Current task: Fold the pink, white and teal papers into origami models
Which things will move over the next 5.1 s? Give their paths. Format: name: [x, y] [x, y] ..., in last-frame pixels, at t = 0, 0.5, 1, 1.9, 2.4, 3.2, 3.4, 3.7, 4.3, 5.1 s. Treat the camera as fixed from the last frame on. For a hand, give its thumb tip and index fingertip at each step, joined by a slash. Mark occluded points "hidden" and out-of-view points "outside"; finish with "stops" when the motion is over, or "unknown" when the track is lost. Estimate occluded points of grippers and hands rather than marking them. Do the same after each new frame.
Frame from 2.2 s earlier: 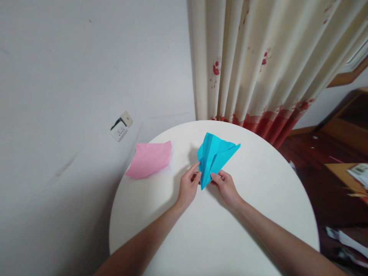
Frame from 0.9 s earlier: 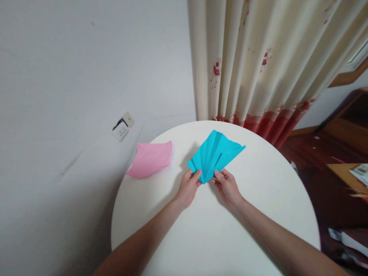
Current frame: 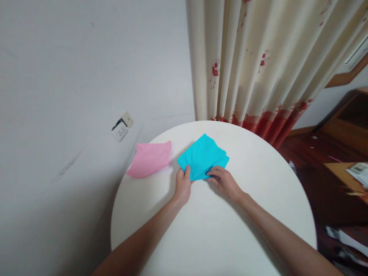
teal paper sheet: [203, 158] [202, 160] [204, 161] [202, 157] [200, 157] [215, 163] [217, 175] [217, 191] [210, 217] [211, 220]
left hand: [191, 164]/[191, 160] [190, 164]/[191, 161] [191, 166]/[192, 163] [189, 166]/[189, 161] [184, 164]/[183, 158] [193, 167]/[191, 169] [187, 168]/[184, 175] [189, 163]/[182, 171] [198, 187]/[198, 180] [197, 189]/[189, 193]
right hand: [208, 179]/[205, 176] [210, 178]/[208, 174] [211, 176]/[211, 175] [212, 169]/[215, 169] [215, 173]/[211, 171] [236, 160]/[236, 161] [241, 161]/[248, 171] [235, 160]/[236, 163] [213, 179]/[221, 184] [217, 185]/[223, 187]

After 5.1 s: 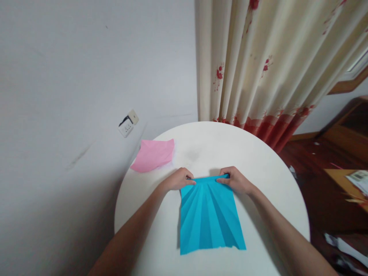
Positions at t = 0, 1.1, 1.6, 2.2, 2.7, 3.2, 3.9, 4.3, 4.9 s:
teal paper sheet: [209, 212] [207, 205] [206, 202] [207, 188] [212, 189] [211, 188] [201, 181] [154, 153] [154, 158]
left hand: [197, 183]/[190, 187] [199, 176]/[201, 168] [200, 171]/[201, 167] [194, 162]/[190, 170] [198, 170]/[200, 171] [194, 164]/[193, 171] [184, 154]/[177, 166] [142, 137]/[138, 144] [170, 149]/[165, 144]
right hand: [217, 180]/[222, 183] [217, 174]/[212, 173] [218, 174]/[212, 174] [222, 164]/[221, 166] [225, 164]/[225, 168] [225, 167]/[222, 166] [227, 160]/[221, 172] [218, 164]/[215, 172] [217, 166]/[215, 173]

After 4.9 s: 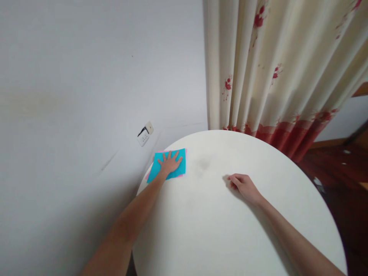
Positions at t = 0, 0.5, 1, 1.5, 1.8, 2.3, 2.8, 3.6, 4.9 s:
left hand: [182, 157]/[178, 152] [182, 154]/[177, 149] [213, 175]/[213, 164] [216, 180]/[213, 169] [216, 179]/[215, 168] unknown
right hand: [229, 175]/[227, 182] [230, 176]/[228, 184] [228, 176]/[223, 169] [220, 179]/[218, 168] [219, 179]/[217, 168] [220, 179]/[218, 168] [221, 179]/[219, 169] [222, 179]/[219, 169] [226, 181]/[221, 173]

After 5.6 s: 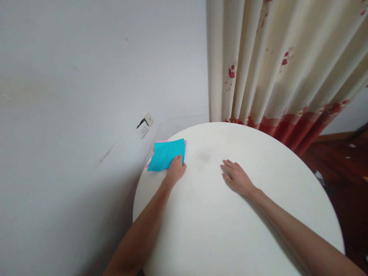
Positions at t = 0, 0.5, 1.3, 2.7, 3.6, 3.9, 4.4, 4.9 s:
teal paper sheet: [167, 155] [183, 158] [217, 168] [226, 185] [224, 179] [224, 178] [222, 178] [222, 175]
left hand: [183, 163]/[184, 157] [198, 164]/[201, 161] [217, 179]/[217, 167] [219, 182]/[218, 166] [211, 187]/[214, 167] [211, 183]/[212, 164] [209, 173]/[211, 173] [202, 159]/[200, 170]
right hand: [225, 174]/[220, 166] [225, 172]/[221, 165] [219, 176]/[217, 165] [223, 174]/[219, 162] [224, 172]/[224, 161] [217, 184]/[218, 165] [221, 176]/[220, 176] [234, 163]/[235, 169]

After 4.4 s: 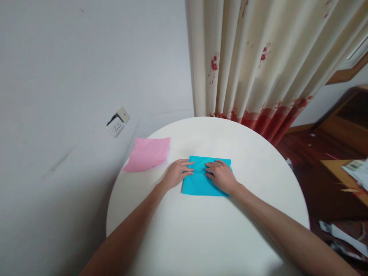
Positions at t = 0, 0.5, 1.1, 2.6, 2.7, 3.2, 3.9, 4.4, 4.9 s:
left hand: [193, 172]/[195, 171] [185, 158]/[183, 169] [203, 178]/[204, 166] [203, 175]/[203, 162] [202, 175]/[203, 162] [199, 176]/[195, 162] [193, 173]/[185, 162] [202, 176]/[203, 163] [203, 177]/[205, 163]
right hand: [206, 173]/[205, 173] [218, 160]/[220, 165] [216, 164]/[217, 165] [204, 172]/[203, 159] [204, 172]/[202, 160] [202, 173]/[200, 162] unknown

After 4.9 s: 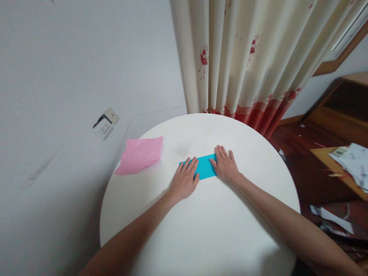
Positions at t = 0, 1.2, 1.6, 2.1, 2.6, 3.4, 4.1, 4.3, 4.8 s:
left hand: [198, 174]/[199, 161] [197, 172]/[196, 159] [197, 172]/[196, 158] [197, 172]/[197, 159] [198, 172]/[198, 159] [191, 173]/[182, 161] [197, 172]/[198, 160] [198, 172]/[197, 160] unknown

